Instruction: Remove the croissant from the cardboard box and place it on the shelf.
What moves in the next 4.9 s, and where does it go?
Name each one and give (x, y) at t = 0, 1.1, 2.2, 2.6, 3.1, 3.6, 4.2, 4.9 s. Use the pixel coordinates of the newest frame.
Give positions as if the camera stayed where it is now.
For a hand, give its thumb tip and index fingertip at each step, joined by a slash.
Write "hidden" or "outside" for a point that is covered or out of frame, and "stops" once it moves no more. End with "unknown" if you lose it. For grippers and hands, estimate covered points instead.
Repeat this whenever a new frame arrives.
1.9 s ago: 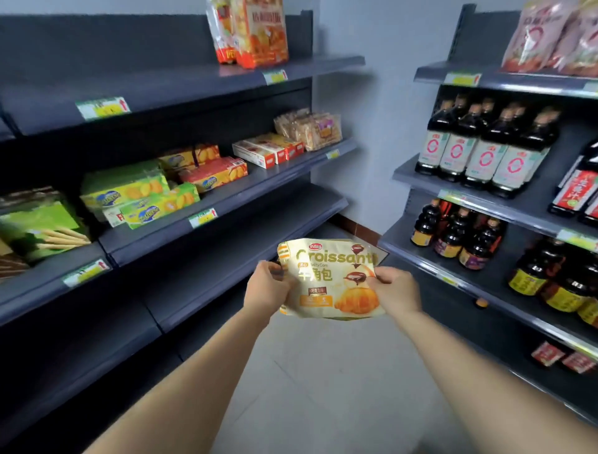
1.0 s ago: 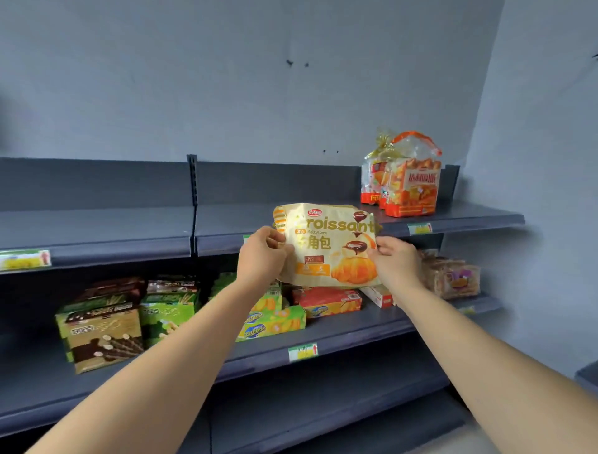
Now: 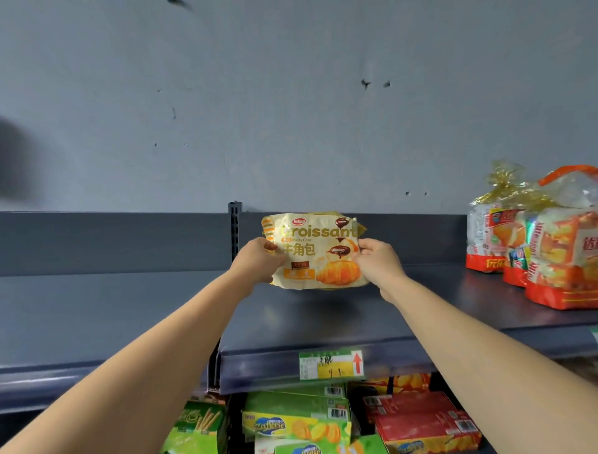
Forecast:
yellow croissant bag: (314, 250) (306, 245) (302, 245) (299, 245) (299, 245) (299, 245) hidden hidden
left hand: (285, 253)/(276, 247) (287, 257)/(275, 242) (276, 265)/(266, 247) (292, 268)/(287, 254) (371, 293)/(371, 269) outside unknown
right hand: (356, 252)/(355, 240) (333, 257)/(338, 244) (336, 260)/(342, 245) (348, 268)/(353, 251) (443, 313)/(451, 293) outside unknown

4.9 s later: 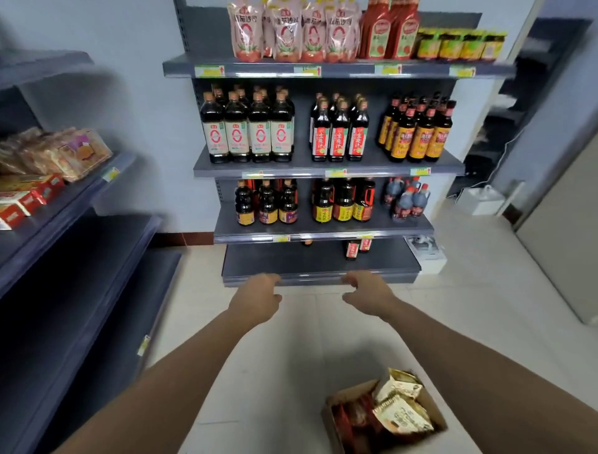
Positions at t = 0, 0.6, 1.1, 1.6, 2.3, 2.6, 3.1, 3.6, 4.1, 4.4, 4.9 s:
yellow croissant bag: (403, 415) (403, 415) (403, 415) (403, 415) (406, 415) (408, 391) (373, 328) (301, 302) (106, 322) outside outside
left hand: (280, 291)/(279, 274) (381, 332)/(377, 322) (407, 370)/(404, 365) (404, 403)/(400, 389) (396, 390)/(397, 390) (389, 366)/(390, 365) (360, 326)/(345, 312) (286, 319)/(270, 315) (46, 374)/(48, 359) outside unknown
right hand: (346, 294)/(340, 277) (437, 338)/(429, 328) (456, 384)/(448, 375) (445, 420)/(441, 418) (431, 412)/(435, 401) (431, 382)/(427, 377) (397, 313)/(399, 313) (329, 284)/(326, 281) (153, 292)/(159, 283) outside outside

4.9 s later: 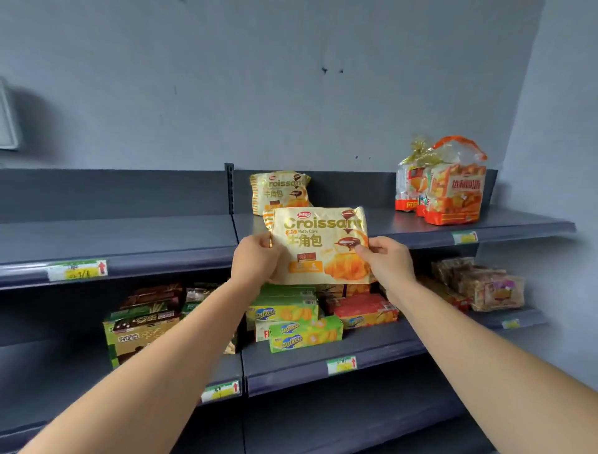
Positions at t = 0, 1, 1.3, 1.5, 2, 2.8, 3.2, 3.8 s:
yellow croissant bag: (318, 245) (288, 202) (288, 200) (288, 200) (287, 199) (287, 199) (287, 199) hidden
left hand: (279, 243)/(286, 243) (271, 202)/(261, 196) (273, 202)/(260, 193) (273, 203)/(260, 193) (276, 210)/(265, 200) (363, 243)/(366, 234) (409, 318)/(412, 312) outside
right hand: (358, 244)/(363, 239) (316, 203)/(313, 199) (314, 200)/(310, 196) (314, 200)/(310, 197) (318, 210)/(322, 202) (409, 257)/(412, 249) (512, 360)/(514, 341) outside

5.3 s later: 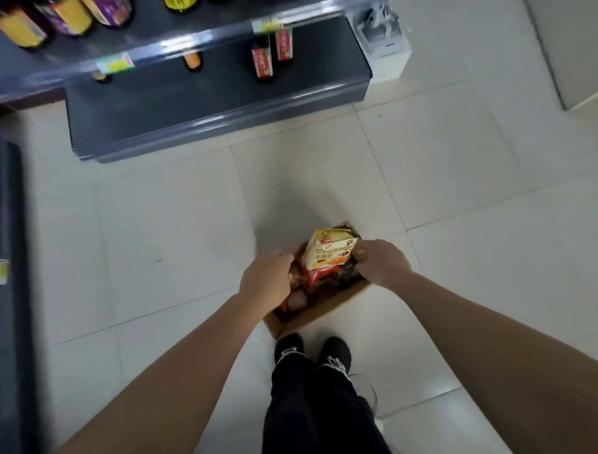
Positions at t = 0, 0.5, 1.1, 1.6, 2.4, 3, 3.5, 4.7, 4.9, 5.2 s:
yellow croissant bag: (330, 248) (333, 246) (329, 250) (281, 224) hidden hidden hidden hidden hidden hidden
left hand: (290, 267)/(292, 256) (319, 251)/(321, 235) (307, 242)/(301, 240) (246, 222)/(240, 214) outside unknown
right hand: (361, 264)/(354, 252) (349, 263)/(352, 254) (346, 258)/(356, 240) (312, 215)/(321, 206) outside unknown

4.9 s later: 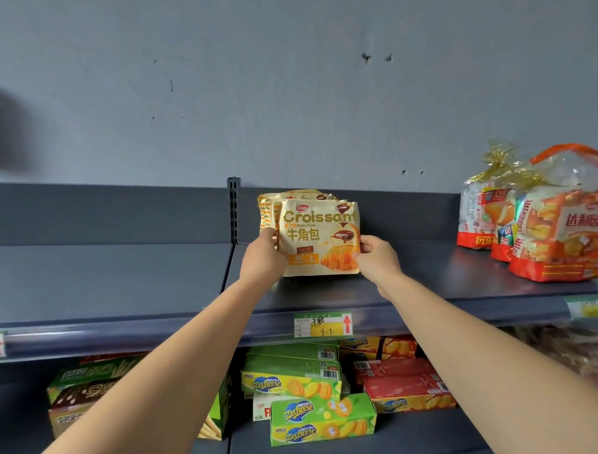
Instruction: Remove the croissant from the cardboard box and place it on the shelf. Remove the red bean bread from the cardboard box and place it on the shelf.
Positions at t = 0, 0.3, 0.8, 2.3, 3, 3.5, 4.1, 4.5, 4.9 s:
yellow croissant bag: (318, 237) (317, 236) (317, 239) (319, 252) stops
left hand: (280, 249)/(275, 230) (279, 257)/(273, 221) (286, 269)/(278, 251) outside unknown

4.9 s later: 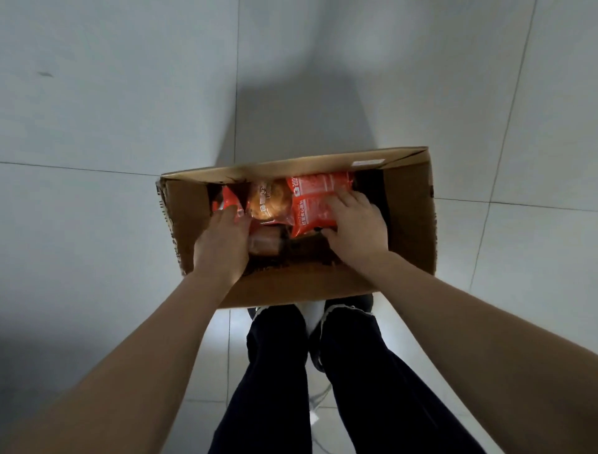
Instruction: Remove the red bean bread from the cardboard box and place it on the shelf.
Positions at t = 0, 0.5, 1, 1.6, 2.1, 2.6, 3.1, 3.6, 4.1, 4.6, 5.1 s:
red bean bread packet: (229, 203) (239, 228) (261, 228) (74, 242) hidden hidden hidden hidden hidden hidden hidden
red bean bread packet: (301, 201) (293, 199) (314, 218) (185, 97) hidden hidden hidden hidden hidden hidden hidden
left hand: (237, 237)/(245, 211) (235, 216)/(233, 213) (223, 214)/(220, 197) outside unknown
right hand: (322, 228)/(325, 196) (326, 214)/(323, 170) (310, 224)/(322, 207) (198, 42)/(235, 53) unknown

